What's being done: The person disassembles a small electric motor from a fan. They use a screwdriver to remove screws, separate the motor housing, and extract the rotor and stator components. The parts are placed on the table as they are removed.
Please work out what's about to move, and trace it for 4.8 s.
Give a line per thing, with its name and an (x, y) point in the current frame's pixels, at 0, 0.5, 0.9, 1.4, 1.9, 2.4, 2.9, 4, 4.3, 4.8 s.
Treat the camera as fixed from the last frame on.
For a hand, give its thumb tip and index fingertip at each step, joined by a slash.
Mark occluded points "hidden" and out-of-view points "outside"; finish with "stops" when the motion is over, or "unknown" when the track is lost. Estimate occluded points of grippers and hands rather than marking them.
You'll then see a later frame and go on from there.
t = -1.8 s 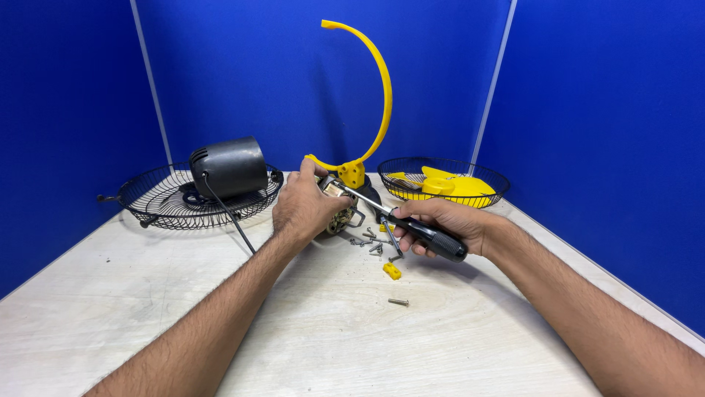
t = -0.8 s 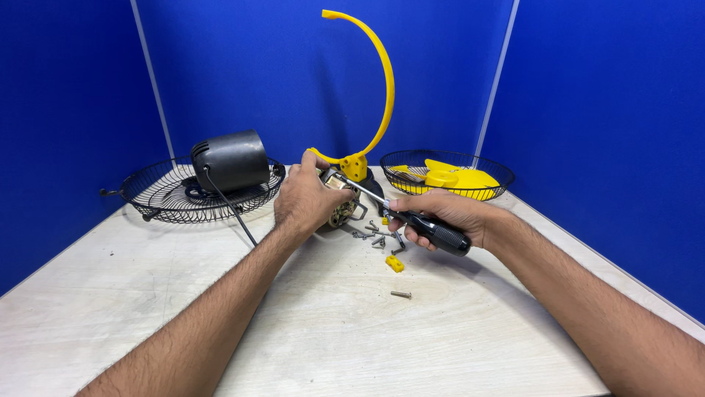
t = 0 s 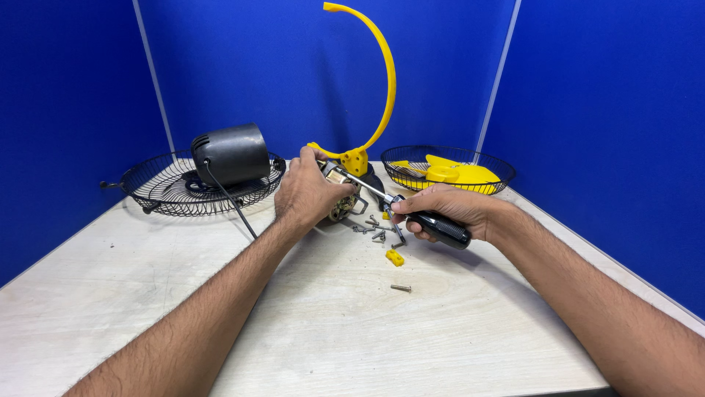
large black-handled screwdriver: (412, 212) (411, 212) (413, 212) (413, 212) (414, 214) (415, 212) (413, 214) (418, 214) (426, 211) (425, 206)
right hand: (397, 206)/(398, 220) (399, 202)/(400, 219) (398, 194)/(400, 219) (399, 194)/(400, 214) (396, 199)/(399, 221) (399, 195)/(400, 217) (392, 205)/(397, 222) (404, 205)/(405, 216) (411, 208)/(414, 217) (411, 196)/(414, 208)

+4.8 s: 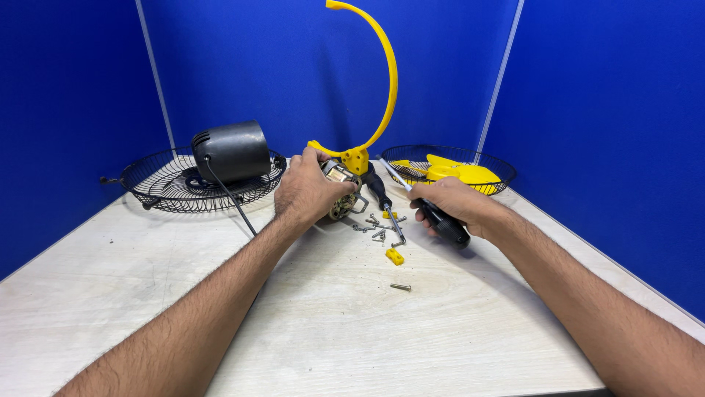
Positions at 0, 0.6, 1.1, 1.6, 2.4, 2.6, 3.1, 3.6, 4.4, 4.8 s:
large black-handled screwdriver: (425, 205) (437, 217) (447, 225) stops
right hand: (411, 195)/(414, 207) (423, 221)/(445, 225) (414, 206)/(430, 206) (343, 166)/(350, 171) stops

